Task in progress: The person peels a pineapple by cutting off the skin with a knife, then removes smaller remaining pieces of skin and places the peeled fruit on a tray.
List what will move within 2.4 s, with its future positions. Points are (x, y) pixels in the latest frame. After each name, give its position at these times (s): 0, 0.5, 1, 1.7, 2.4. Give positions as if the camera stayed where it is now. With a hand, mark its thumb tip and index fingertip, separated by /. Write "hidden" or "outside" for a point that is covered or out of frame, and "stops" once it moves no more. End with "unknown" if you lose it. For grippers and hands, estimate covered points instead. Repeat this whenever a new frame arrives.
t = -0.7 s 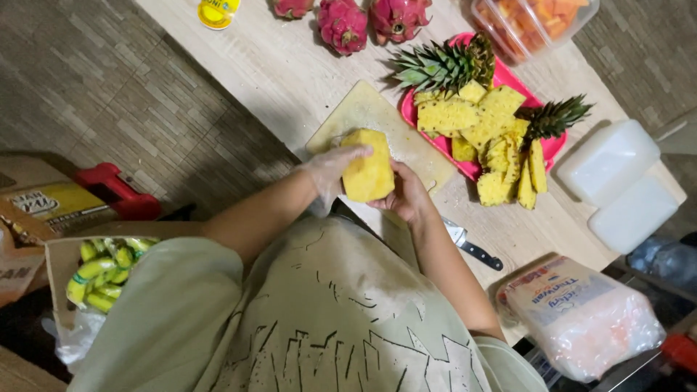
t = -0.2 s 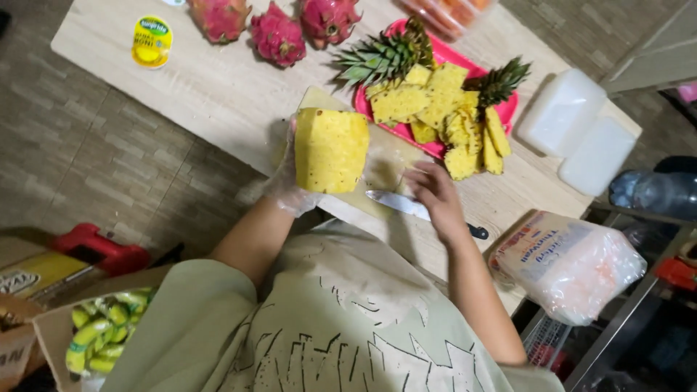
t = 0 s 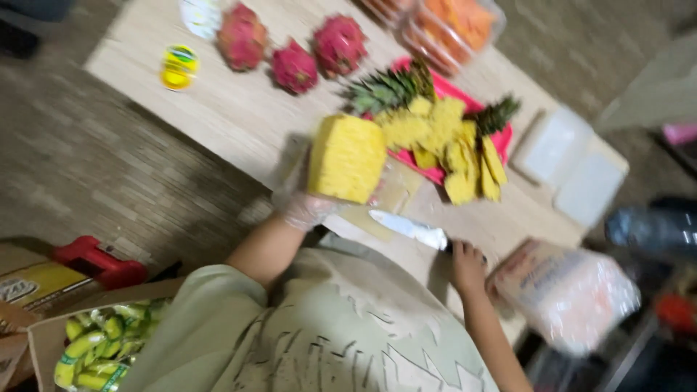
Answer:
peeled yellow pineapple: (347, 159) (345, 138) (372, 154) (397, 162) (451, 154)
black-handled kitchen knife: (428, 235) (429, 235) (463, 195) (428, 197) (471, 149)
left hand: (346, 135)/(379, 140) (314, 122)/(353, 117) (350, 122)/(381, 123) (400, 146)/(405, 130) (463, 138)/(453, 132)
right hand: (454, 259)/(454, 244) (445, 262)/(448, 257) (447, 231)/(447, 235) (437, 240)/(449, 241) (458, 185)/(460, 193)

